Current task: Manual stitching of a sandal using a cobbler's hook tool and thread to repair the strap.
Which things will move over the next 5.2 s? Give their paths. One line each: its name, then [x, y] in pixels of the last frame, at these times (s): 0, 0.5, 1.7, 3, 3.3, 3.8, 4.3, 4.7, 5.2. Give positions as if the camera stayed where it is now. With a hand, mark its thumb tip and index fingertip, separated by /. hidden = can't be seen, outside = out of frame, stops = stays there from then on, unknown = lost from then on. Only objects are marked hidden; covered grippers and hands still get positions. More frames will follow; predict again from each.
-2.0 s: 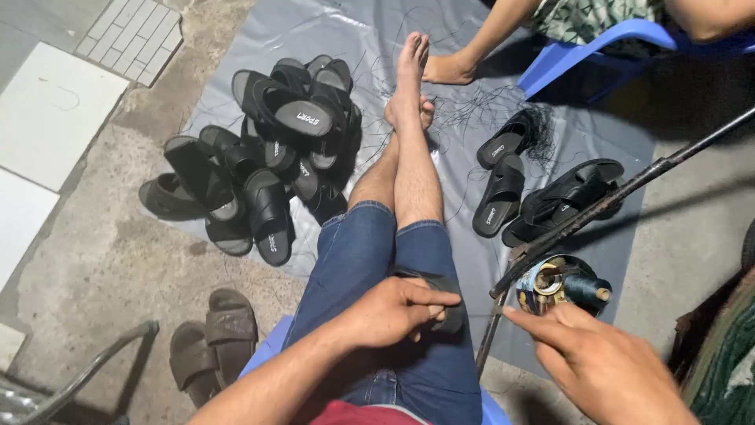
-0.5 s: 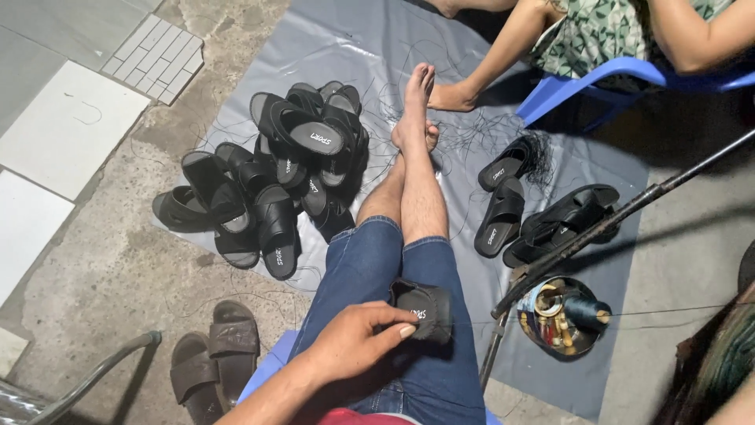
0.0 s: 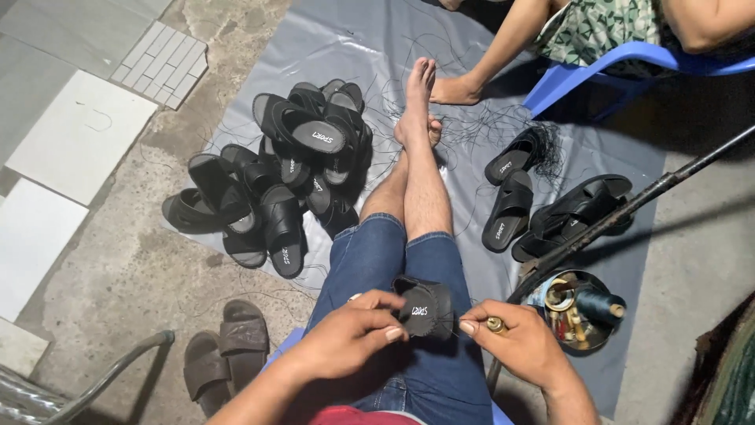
black SPORT slide sandal: [425, 308] [428, 306] [433, 310] [429, 291] [428, 289] [428, 288] [434, 296] [427, 284] [429, 293]
cobbler's hook tool: [494, 323] [504, 318] [505, 323] [470, 321] [469, 320] [470, 321] [464, 326] [461, 327] [517, 354]
black stitching thread: [455, 322] [459, 315] hidden hidden hidden [360, 311] [427, 331] [440, 325] hidden
left hand: [390, 335]/[397, 341] [422, 326]/[429, 311] [410, 328]/[412, 305] [439, 331]/[436, 323] [440, 330]/[437, 324] [449, 331]/[448, 327] [412, 335]/[412, 335] [426, 329]/[448, 301] [426, 320]/[455, 308]
right hand: [471, 329]/[468, 328] [476, 324]/[466, 322] [483, 327]/[472, 310] [494, 344]/[463, 322] [491, 343]/[464, 320] [486, 342]/[469, 321] [479, 347]/[465, 328] [469, 347]/[459, 330] [489, 364]/[488, 330]

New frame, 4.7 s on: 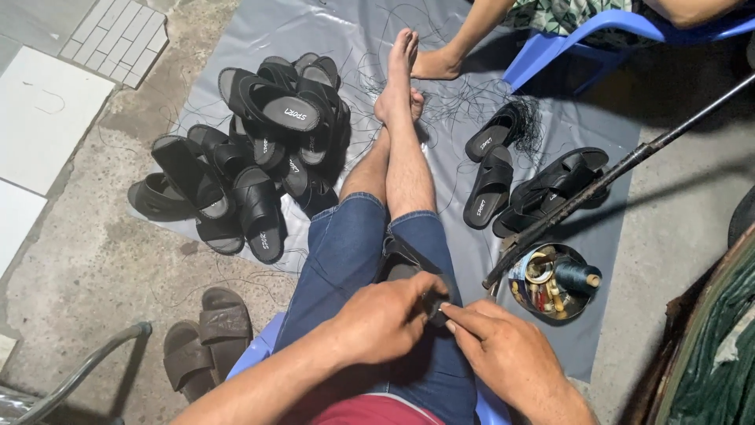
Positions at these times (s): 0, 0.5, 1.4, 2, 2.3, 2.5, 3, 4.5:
cobbler's hook tool: [448, 311] [504, 334] [454, 326] [536, 311] [562, 306] [591, 300] [484, 306] [447, 305]
black stitching thread: [427, 309] hidden hidden hidden hidden [483, 311] [445, 313] [347, 262]
left hand: [413, 314]/[434, 285] [412, 305]/[442, 291] [406, 325]/[417, 277] [393, 291]/[406, 285] [376, 303]/[389, 295] [379, 326]/[392, 315] [344, 366]/[353, 386] [423, 318]/[415, 301]
right hand: [457, 329]/[446, 313] [476, 345]/[475, 312] [441, 325]/[427, 303] [502, 309]/[496, 299] unknown

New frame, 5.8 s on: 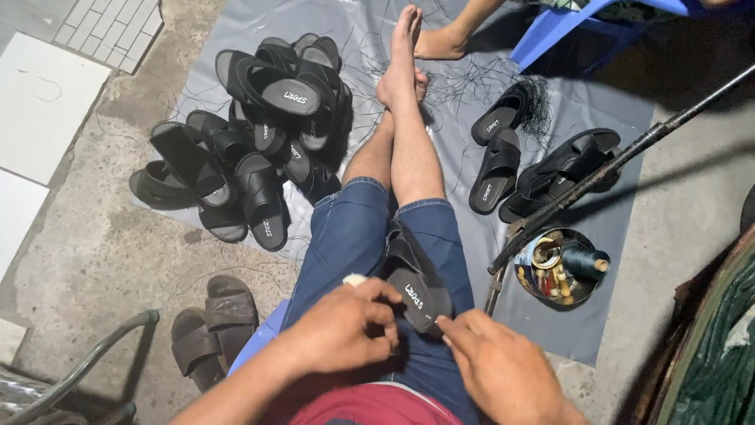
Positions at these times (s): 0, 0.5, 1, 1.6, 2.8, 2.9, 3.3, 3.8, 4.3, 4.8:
cobbler's hook tool: [444, 323] [447, 316] [490, 335] [473, 330] [571, 295] [502, 320] [481, 316] [487, 325] [479, 331] [449, 314]
black stitching thread: [413, 333] [426, 308] [454, 317] [435, 328] hidden hidden [445, 321] [448, 323] [420, 305] [390, 286]
left hand: [388, 348]/[386, 345] [417, 321]/[427, 296] [422, 318]/[447, 310] [403, 347]/[415, 293] [365, 306]/[367, 264] [341, 277]/[331, 237] [397, 339]/[404, 327] [415, 326]/[415, 299] [421, 334]/[425, 310] [391, 320]/[400, 295]
right hand: [454, 344]/[443, 323] [459, 337]/[450, 321] [465, 343]/[464, 322] [456, 330]/[439, 324] [539, 265]/[528, 251] [481, 322]/[480, 281] [459, 321]/[456, 321] [459, 328]/[452, 327] [463, 335]/[454, 326] [475, 335]/[445, 317]

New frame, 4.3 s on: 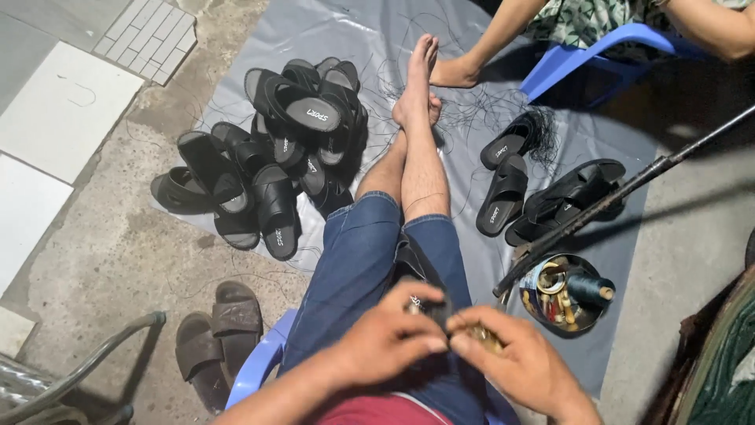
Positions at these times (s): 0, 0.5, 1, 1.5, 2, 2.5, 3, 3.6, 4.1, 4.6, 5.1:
cobbler's hook tool: [484, 338] [455, 320] [455, 319] [459, 321] [453, 325] [452, 324] [453, 325] [486, 326] [443, 331] [738, 341] [483, 319]
black stitching thread: [426, 312] [399, 291] [370, 270] [367, 278] [427, 327] [434, 319] [444, 321] [454, 323] [419, 326] [565, 314] [445, 325]
left hand: [428, 336]/[432, 314] [399, 322]/[409, 297] [431, 333]/[430, 327] [438, 334]/[440, 329] [406, 333]/[409, 334] [416, 328]/[448, 307] [423, 329]/[448, 308] [417, 337]/[442, 310] [411, 330]/[422, 289] [390, 334]/[401, 328] [361, 390]/[378, 407]
right hand: [468, 341]/[459, 332] [479, 342]/[451, 323] [483, 339]/[455, 323] [480, 340]/[459, 324] [472, 342]/[457, 329] [465, 342]/[455, 329] [470, 350]/[452, 329] [463, 329]/[462, 339] [428, 336]/[424, 322] [716, 310]/[725, 297] [463, 327]/[458, 326]

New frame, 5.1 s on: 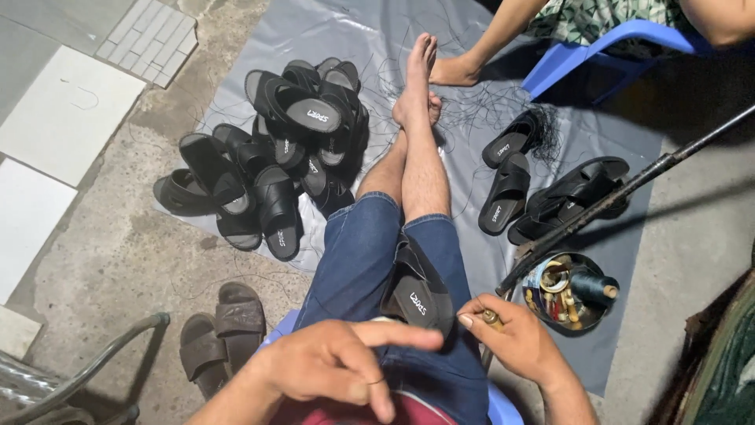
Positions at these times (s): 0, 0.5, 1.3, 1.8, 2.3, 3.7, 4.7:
black SPORT slide sandal: [420, 293] [424, 290] [417, 267] [416, 258] [419, 262] [415, 258] [413, 257]
cobbler's hook tool: [490, 316] [493, 319] [467, 323] [475, 316] hidden [447, 313] [435, 318]
left hand: [365, 392]/[383, 409] [419, 319]/[424, 305] [425, 348]/[417, 277] [435, 340]/[441, 304] [288, 250]/[269, 215] [432, 321]/[429, 319] [406, 323]/[435, 301]
right hand: [469, 324]/[465, 323] [469, 327]/[466, 333] [443, 330]/[453, 282] [451, 327]/[465, 337] [484, 319]/[463, 290] [463, 326]/[453, 314] [447, 340]/[435, 321]

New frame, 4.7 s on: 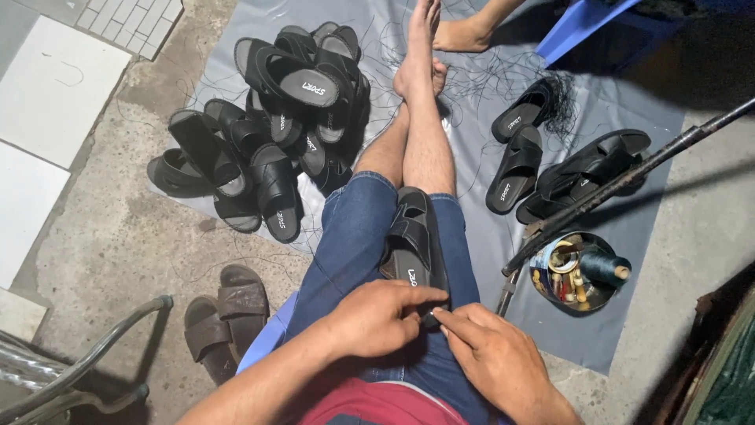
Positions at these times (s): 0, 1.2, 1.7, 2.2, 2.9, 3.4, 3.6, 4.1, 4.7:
cobbler's hook tool: [439, 313] [506, 331] [551, 313] [480, 322] [489, 305] [444, 311] [443, 311] [443, 312] [421, 325]
black stitching thread: hidden [463, 302] [479, 290] [447, 323] hidden hidden hidden hidden hidden
left hand: [408, 320]/[439, 296] [399, 305]/[409, 292] [387, 326]/[393, 318] [397, 354]/[409, 338] [396, 295]/[406, 289] [419, 327]/[418, 305] [424, 324]/[417, 315] [427, 323]/[424, 319] [406, 334]/[405, 330]
right hand: [451, 336]/[440, 316] [507, 300]/[506, 294] [540, 314]/[535, 283] [458, 327]/[455, 327] [468, 313]/[454, 303] [471, 329]/[443, 313] [473, 329]/[443, 314] [467, 333]/[447, 313] [435, 347]/[423, 326]

